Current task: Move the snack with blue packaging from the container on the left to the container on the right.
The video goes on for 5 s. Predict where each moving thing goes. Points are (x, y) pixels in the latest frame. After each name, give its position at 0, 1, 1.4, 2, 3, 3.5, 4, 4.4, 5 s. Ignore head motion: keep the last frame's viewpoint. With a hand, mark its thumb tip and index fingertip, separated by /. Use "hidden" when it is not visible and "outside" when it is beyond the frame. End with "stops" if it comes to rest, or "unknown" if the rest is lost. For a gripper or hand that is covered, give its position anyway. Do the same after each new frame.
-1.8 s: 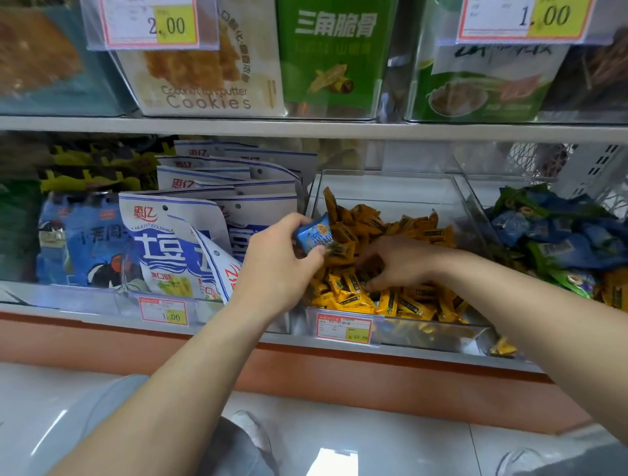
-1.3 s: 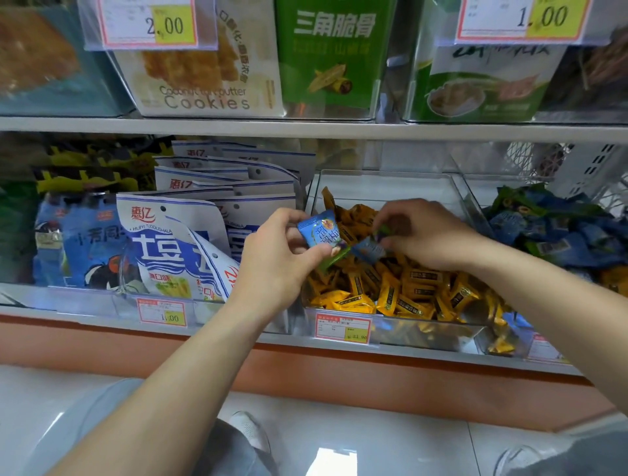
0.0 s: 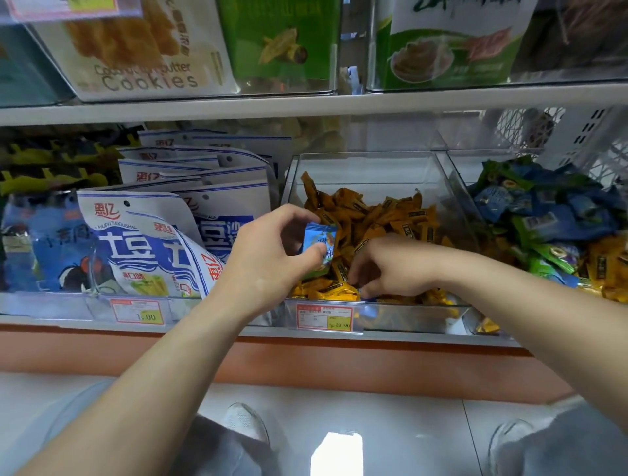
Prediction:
small blue-green snack packet: (318, 239) (400, 195) (513, 180) (503, 192) hidden hidden hidden hidden hidden
small blue-green snack packet: (320, 265) (430, 190) (555, 151) hidden hidden hidden hidden hidden hidden
left hand: (325, 243)/(322, 218) (405, 203)/(396, 187) (460, 210)/(458, 194) (425, 252)/(424, 227) (433, 299)/(424, 277) (383, 256)/(376, 244) (393, 318)/(379, 304) (377, 341)/(379, 289) (377, 333)/(380, 289)
right hand: (357, 295)/(348, 283) (406, 204)/(399, 198) (519, 184)/(531, 165) (482, 199)/(487, 173) (452, 239)/(447, 195) (452, 239)/(445, 195) (409, 294)/(397, 281) (394, 341)/(392, 294) (396, 348)/(376, 292)

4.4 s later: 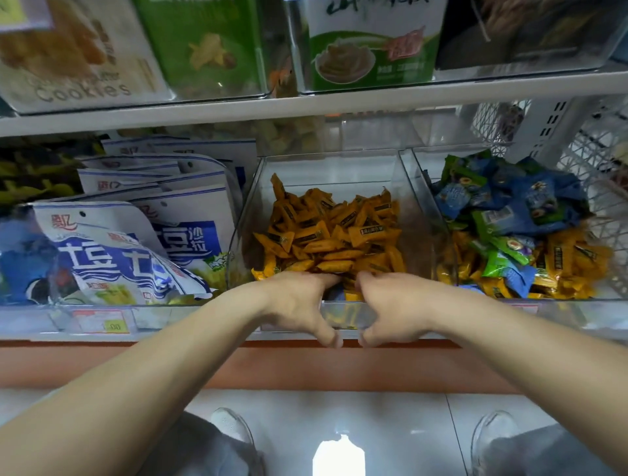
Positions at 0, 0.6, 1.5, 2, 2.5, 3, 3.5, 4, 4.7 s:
small blue-green snack packet: (335, 293) (335, 293) (317, 289) (309, 233) (302, 256) (307, 261) (316, 232) (365, 234) (498, 171)
small blue-green snack packet: hidden hidden hidden hidden hidden hidden (357, 247) (402, 212) hidden
left hand: (341, 340)/(347, 288) (341, 332)/(349, 288) (332, 305)/(328, 290) (313, 218)/(311, 214) (313, 256)/(319, 251) (312, 266)/(319, 249) (315, 232)/(312, 215) (365, 215)/(366, 204) (319, 206)/(315, 186)
right hand: (358, 339)/(359, 292) (360, 346)/(345, 291) (329, 301)/(344, 304) (343, 224)/(345, 198) (356, 344)/(352, 311) (361, 325)/(350, 305) (349, 266)/(346, 217) (384, 222)/(387, 201) (494, 168)/(499, 153)

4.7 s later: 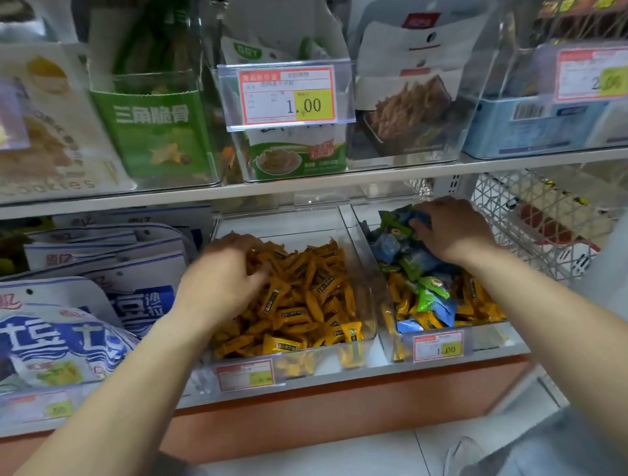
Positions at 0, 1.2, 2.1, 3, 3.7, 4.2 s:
small blue-green snack packet: hidden (230, 299) (187, 272) (181, 286) (180, 262) hidden
small blue-green snack packet: hidden hidden hidden hidden (203, 269) (176, 286)
left hand: (271, 264)/(266, 245) (210, 310)/(197, 277) (193, 278)/(180, 266) (180, 289)/(172, 275) (179, 260)/(182, 260) (188, 295)/(179, 277)
right hand: (413, 219)/(416, 207) (246, 318)/(245, 285) (223, 254)/(218, 249) (222, 289)/(235, 272) (226, 266)/(224, 260) (221, 275)/(225, 260)

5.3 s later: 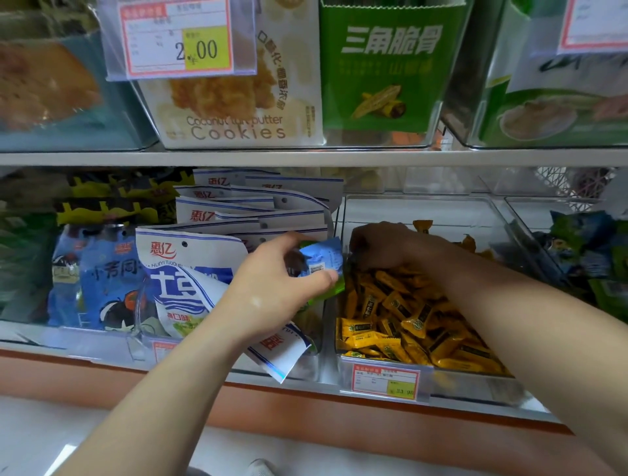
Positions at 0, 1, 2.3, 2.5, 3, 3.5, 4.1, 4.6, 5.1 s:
small blue-green snack packet: (323, 263) (334, 252) hidden hidden hidden hidden hidden hidden hidden
small blue-green snack packet: hidden (364, 241) (326, 258) (324, 258) (327, 257) (345, 255) (561, 276) outside hidden
small blue-green snack packet: hidden hidden hidden hidden hidden (399, 235) (606, 283) outside outside
left hand: (337, 272)/(322, 246) (346, 252)/(330, 223) (343, 271)/(328, 233) (339, 271)/(326, 234) (346, 271)/(330, 230) (361, 265)/(347, 226) (594, 294)/(577, 241) outside (524, 248)/(528, 248)
right hand: (351, 261)/(351, 253) (370, 231)/(372, 236) (357, 252)/(361, 239) (355, 255)/(367, 253) (356, 259)/(373, 258) (396, 234)/(398, 220) (589, 282)/(565, 259) outside outside

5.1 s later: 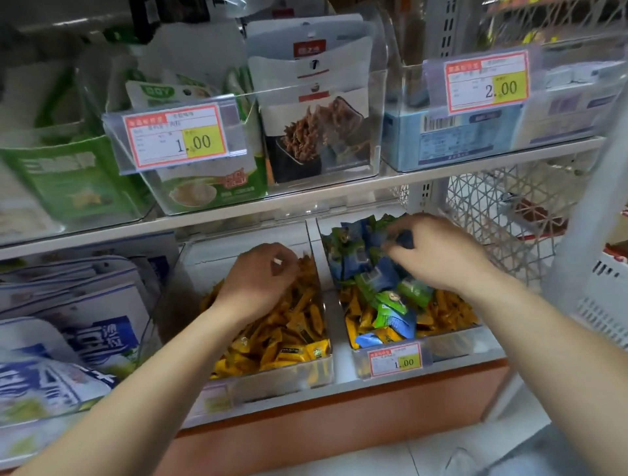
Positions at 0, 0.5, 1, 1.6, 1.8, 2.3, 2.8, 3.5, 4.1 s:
left hand: (296, 262)/(299, 261) (297, 277)/(284, 257) (284, 294)/(283, 278) (277, 270)/(276, 258) (300, 313)/(303, 286) (269, 282)/(264, 275) (292, 322)/(279, 285) (281, 303)/(278, 290) (268, 306)/(266, 287)
right hand: (382, 244)/(384, 239) (304, 261)/(311, 229) (307, 269)/(307, 240) (304, 270)/(306, 242) stops

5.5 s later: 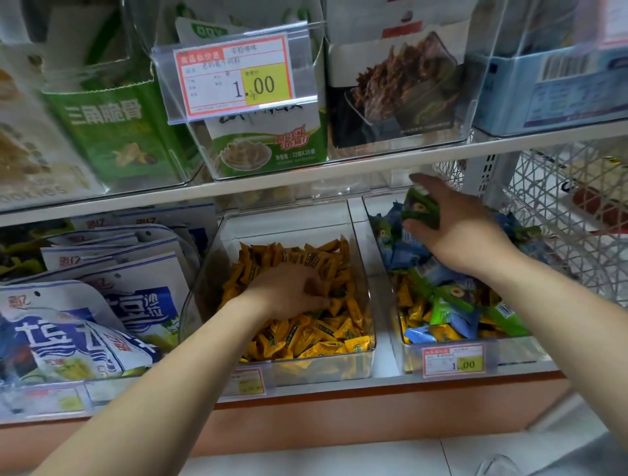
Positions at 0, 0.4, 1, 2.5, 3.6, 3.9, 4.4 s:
small blue-green snack packet: (420, 209) (408, 224) hidden hidden hidden hidden hidden
small blue-green snack packet: hidden hidden hidden (322, 277) (378, 245) (437, 271) hidden
left hand: (328, 301)/(325, 291) (317, 292)/(317, 292) (343, 245)/(343, 231) (292, 274)/(290, 252) (299, 327)/(298, 298) (280, 306)/(275, 281) (194, 319)/(188, 300)
right hand: (403, 220)/(409, 178) (393, 230)/(398, 193) (361, 238)/(365, 206) (355, 285)/(345, 248) (384, 244)/(380, 233) (421, 274)/(418, 261) (231, 346)/(224, 321)

